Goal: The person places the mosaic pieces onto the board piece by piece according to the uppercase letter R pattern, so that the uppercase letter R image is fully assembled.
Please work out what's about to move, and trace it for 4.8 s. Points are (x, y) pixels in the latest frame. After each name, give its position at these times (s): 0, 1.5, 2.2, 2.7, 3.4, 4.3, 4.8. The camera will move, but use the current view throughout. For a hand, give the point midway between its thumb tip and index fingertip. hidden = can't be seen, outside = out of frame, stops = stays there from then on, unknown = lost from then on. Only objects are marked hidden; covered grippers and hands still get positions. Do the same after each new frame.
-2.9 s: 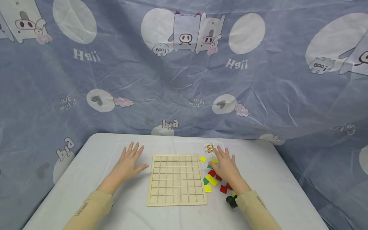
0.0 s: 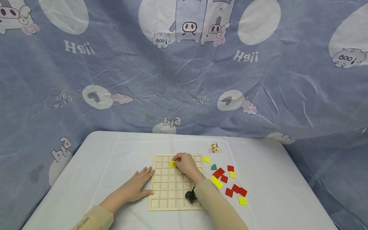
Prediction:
red square tile: (221, 171) (221, 171) (221, 170) (221, 170) (202, 162) (179, 163) (178, 164)
right hand: (177, 163) (195, 161) (225, 172) (224, 172) (204, 164) (182, 162) (183, 163)

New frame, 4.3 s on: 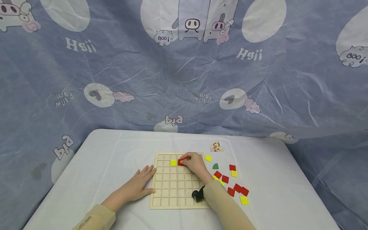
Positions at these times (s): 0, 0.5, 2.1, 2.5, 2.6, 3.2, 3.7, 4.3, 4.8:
yellow square tile: (208, 158) (208, 158) (211, 159) (205, 155) (200, 156) (187, 162) stops
right hand: (184, 161) (185, 162) (216, 160) (210, 156) (206, 156) (192, 161) (191, 163) (214, 160) (217, 167)

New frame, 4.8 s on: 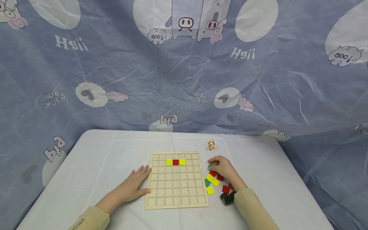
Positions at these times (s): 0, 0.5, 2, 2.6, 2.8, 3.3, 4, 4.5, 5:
green quarter-circle tile: (210, 166) (212, 167) (189, 162) stops
red square tile: (227, 166) (227, 166) (227, 166) (227, 166) (227, 166) (227, 166) (228, 164) (223, 161) (197, 166)
right hand: (212, 166) (214, 168) (193, 161) (197, 159) (209, 157) (232, 164) (230, 167) (225, 163) (203, 165)

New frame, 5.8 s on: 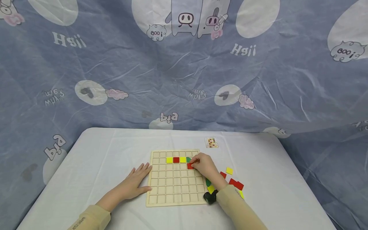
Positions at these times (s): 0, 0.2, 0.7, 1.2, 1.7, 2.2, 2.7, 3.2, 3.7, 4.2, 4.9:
yellow square tile: (211, 177) (211, 177) (211, 177) (212, 177) (215, 179) (211, 174) (192, 168) (184, 171) stops
right hand: (195, 165) (197, 164) (210, 170) (212, 180) (216, 182) (214, 176) (197, 168) (188, 171) (188, 172) (208, 170) (211, 184)

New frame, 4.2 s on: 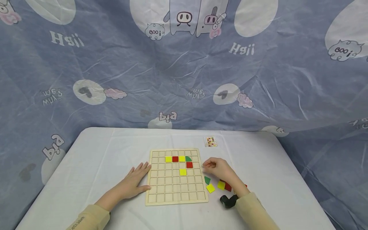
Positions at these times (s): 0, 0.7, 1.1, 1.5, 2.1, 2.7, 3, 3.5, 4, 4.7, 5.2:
green quarter-circle tile: (207, 180) (207, 179) (207, 180) (204, 172) (190, 172) stops
red square tile: (221, 176) (221, 176) (221, 176) (221, 176) (221, 176) (221, 176) (221, 176) (221, 176) (224, 178) (225, 177) (207, 168)
right hand: (207, 169) (210, 182) (210, 183) (208, 174) (195, 170) (194, 171) (200, 166) (223, 167) (227, 178) (227, 179) (212, 170)

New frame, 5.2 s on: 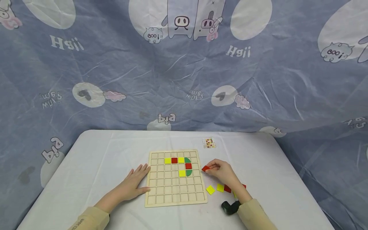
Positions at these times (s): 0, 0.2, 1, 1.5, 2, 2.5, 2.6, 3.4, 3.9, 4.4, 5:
red square tile: (206, 169) (196, 166) (175, 172) (175, 174) (175, 174) (175, 174) (175, 174) (175, 174) (175, 174) (175, 174) hidden
yellow square tile: (227, 169) (227, 169) (227, 169) (227, 169) (227, 169) (227, 169) (226, 170) (218, 167) (185, 166) (169, 172) (168, 174)
right hand: (210, 170) (200, 168) (179, 170) (178, 173) (199, 160) (229, 165) (230, 167) (223, 168) (191, 166) (173, 170) (171, 173)

